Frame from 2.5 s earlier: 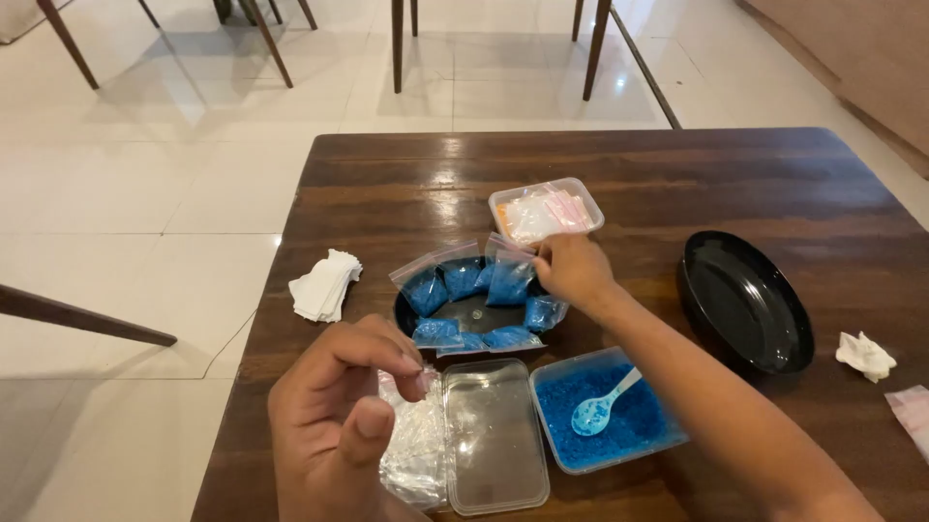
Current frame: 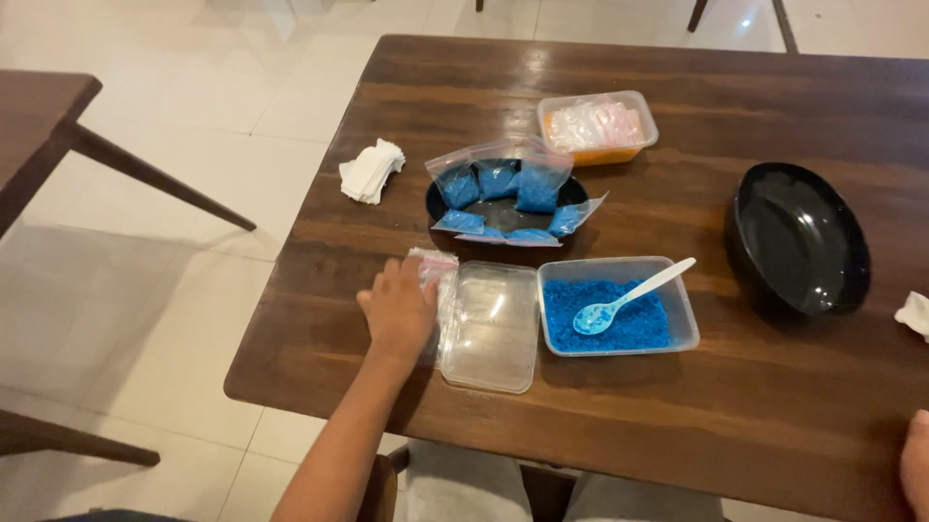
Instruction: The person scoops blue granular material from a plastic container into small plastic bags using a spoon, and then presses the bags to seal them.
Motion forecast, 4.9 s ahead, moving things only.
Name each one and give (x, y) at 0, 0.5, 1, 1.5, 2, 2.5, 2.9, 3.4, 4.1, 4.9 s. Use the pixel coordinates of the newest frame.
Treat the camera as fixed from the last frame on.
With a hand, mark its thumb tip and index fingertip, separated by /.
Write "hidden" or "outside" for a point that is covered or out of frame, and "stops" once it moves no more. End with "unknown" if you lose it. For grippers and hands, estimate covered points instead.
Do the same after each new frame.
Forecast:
small clear zip bag: hidden hidden (430, 277) (582, 411) (612, 398) (622, 414) (632, 412) (625, 418) (618, 431) (624, 423)
left hand: (432, 285)/(419, 268) (427, 282)/(425, 281) (445, 278)/(436, 250) (614, 405)/(618, 356) (637, 428)/(631, 378) (677, 463)/(659, 386) (680, 453)/(677, 408) (664, 465)/(645, 419) (660, 482)/(635, 430) (669, 487)/(643, 427)

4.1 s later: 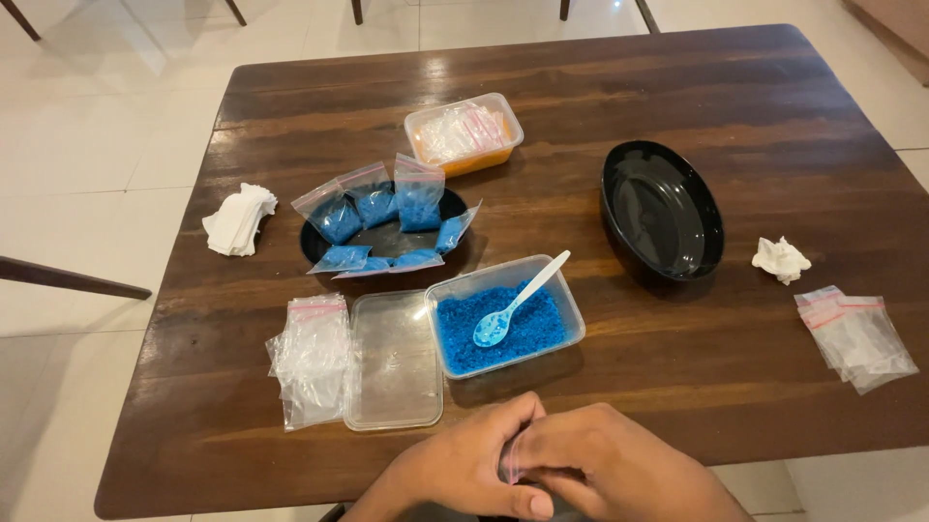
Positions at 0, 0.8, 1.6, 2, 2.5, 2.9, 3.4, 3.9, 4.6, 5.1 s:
white plastic spoon: (518, 302) (518, 302) (518, 302) (518, 302) (521, 297) (523, 275) (534, 285) (526, 293) (519, 297) (525, 291)
small clear zip bag: (512, 458) (515, 450) (515, 435) (506, 444) (413, 338) (415, 300) (416, 302) (420, 302) stops
left hand: (550, 509)/(535, 447) (562, 509)/(539, 444) (569, 498)/(535, 426) (545, 496)/(528, 422) (445, 340)/(416, 298) (450, 308)/(416, 264) (453, 311)/(417, 276) (455, 313)/(417, 275) (459, 316)/(426, 273) (464, 313)/(427, 277)
right hand: (523, 480)/(514, 481) (532, 506)/(535, 506) (543, 495)/(527, 474) (543, 479)/(524, 455) (548, 263)/(558, 245) (561, 224)/(547, 238) (565, 234)/(557, 254) (541, 260)/(538, 280) (545, 254)/(537, 274) (561, 243)/(549, 263)

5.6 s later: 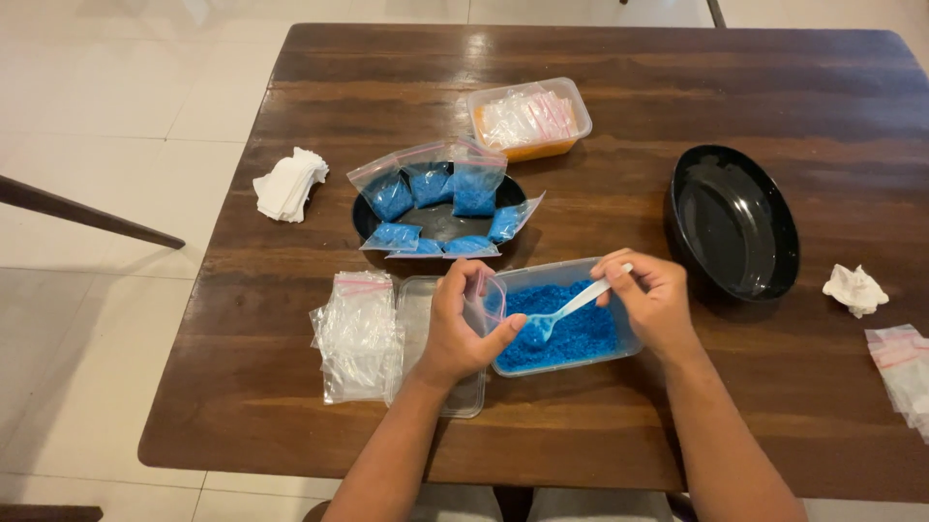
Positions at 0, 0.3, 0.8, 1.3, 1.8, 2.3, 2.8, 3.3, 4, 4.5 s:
white plastic spoon: (573, 304) (590, 297) (598, 276) (572, 294) (459, 302) (487, 309) (481, 305) (473, 304) (474, 305) (471, 298)
small clear zip bag: (485, 302) (486, 302) (495, 304) (495, 308) (465, 309) stops
left hand: (524, 315)/(491, 276) (530, 320)/(491, 276) (534, 320)/(498, 285) (537, 326)/(497, 290) (492, 302)/(471, 286) (502, 305)/(472, 290) (500, 303)/(470, 286) stops
right hand: (607, 263)/(595, 284) (636, 251)/(620, 266) (665, 247)/(647, 259) (636, 269)/(612, 276) (454, 297)/(461, 304) (492, 298)/(505, 302) (487, 295)/(508, 310) (486, 279)/(509, 300) (482, 284)/(504, 309) (480, 270)/(505, 295)

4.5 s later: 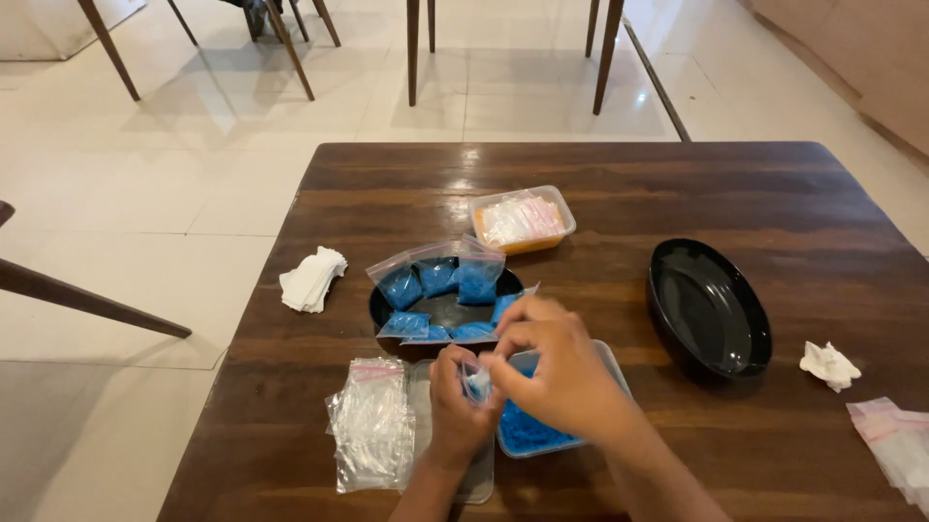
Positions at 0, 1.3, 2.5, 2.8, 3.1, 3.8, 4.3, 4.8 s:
white plastic spoon: (480, 378) (561, 350) (578, 356) (579, 379) (571, 393) (576, 426) stops
left hand: (505, 378)/(476, 371) (527, 402)/(484, 372) (512, 389)/(475, 371) (514, 387)/(477, 372) (511, 387)/(482, 374) (518, 395)/(485, 379) stops
right hand: (488, 353)/(511, 375) (597, 315)/(592, 337) (613, 323)/(606, 339) (627, 369)/(615, 365) (614, 387)/(602, 380) (626, 412)/(610, 408) stops

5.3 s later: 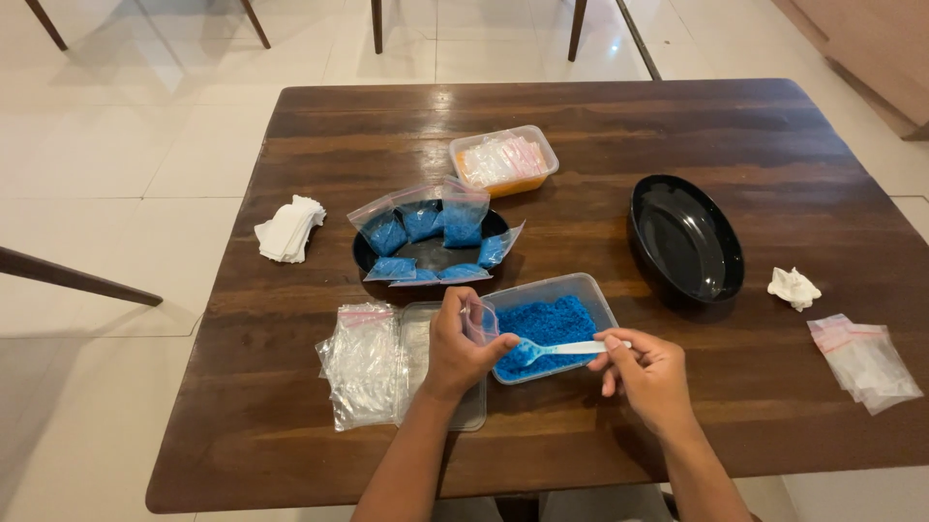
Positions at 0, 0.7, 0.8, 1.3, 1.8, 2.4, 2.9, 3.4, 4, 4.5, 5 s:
white plastic spoon: (563, 348) (583, 311) (576, 311) (555, 319) (505, 323) (481, 328) (558, 294) (564, 307) (604, 324) (632, 329) (610, 334)
small clear zip bag: (479, 323) (487, 328) (487, 327) (487, 324) (478, 327) (475, 326) (474, 323) (473, 322) (456, 332) (452, 350) (451, 349)
left hand: (516, 340)/(479, 314) (528, 337)/(484, 311) (528, 338)/(483, 311) (533, 344)/(482, 310) (514, 333)/(478, 314) (508, 320)/(469, 317) (522, 332)/(465, 315) (523, 337)/(464, 313) (467, 303)/(448, 305) (490, 354)/(454, 341) (484, 357)/(452, 325)
right hand: (609, 340)/(593, 339) (644, 309)/(629, 299) (639, 305)/(623, 295) (606, 313)/(591, 312) (519, 322)/(508, 319) (492, 309)/(485, 319) (624, 270)/(599, 283) (632, 291)/(612, 298) (660, 309)/(643, 311) (674, 322)/(654, 327) (652, 309)/(632, 321)

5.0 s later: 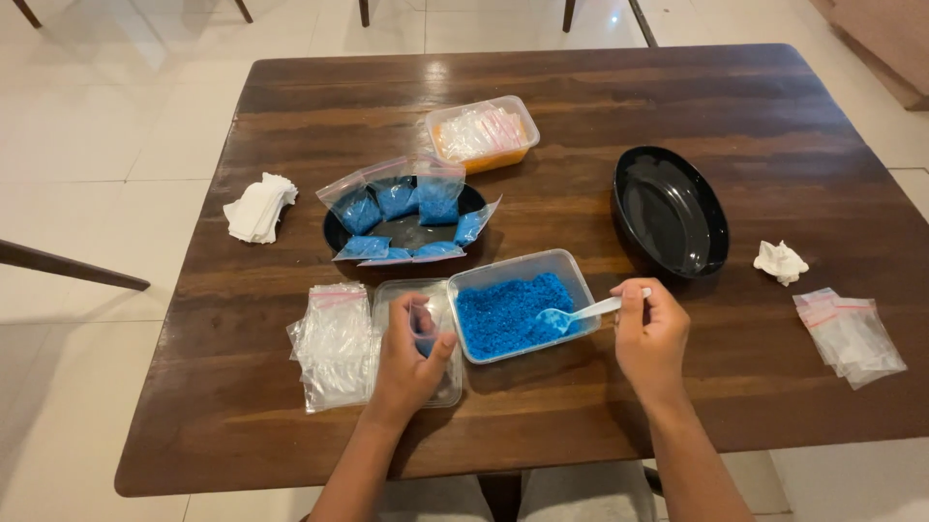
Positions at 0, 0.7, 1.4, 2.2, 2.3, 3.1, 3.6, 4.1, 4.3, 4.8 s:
white plastic spoon: (588, 312) (584, 327) (586, 326) (575, 292) (558, 287) (503, 303) (475, 334) (475, 325) (477, 322) (562, 297)
small clear zip bag: (424, 329) (435, 310) (441, 315) (446, 309) (447, 310) (447, 312) (444, 313) (443, 313) (442, 315) (422, 316)
left hand: (456, 336)/(426, 304) (465, 319)/(441, 300) (478, 335)/(440, 304) (485, 329)/(444, 308) (485, 329)/(444, 308) (486, 330)/(444, 304) (482, 330)/(442, 301) (482, 333)/(442, 303) (488, 333)/(442, 302) (411, 285)/(400, 284)
right hand: (630, 285)/(610, 298) (645, 309)/(616, 316) (646, 305)/(621, 312) (642, 280)/(621, 286) (626, 274)/(604, 281) (550, 296)/(533, 301) (502, 339)/(492, 329) (490, 321)/(479, 323) (504, 308)/(490, 311) (607, 270)/(589, 280)

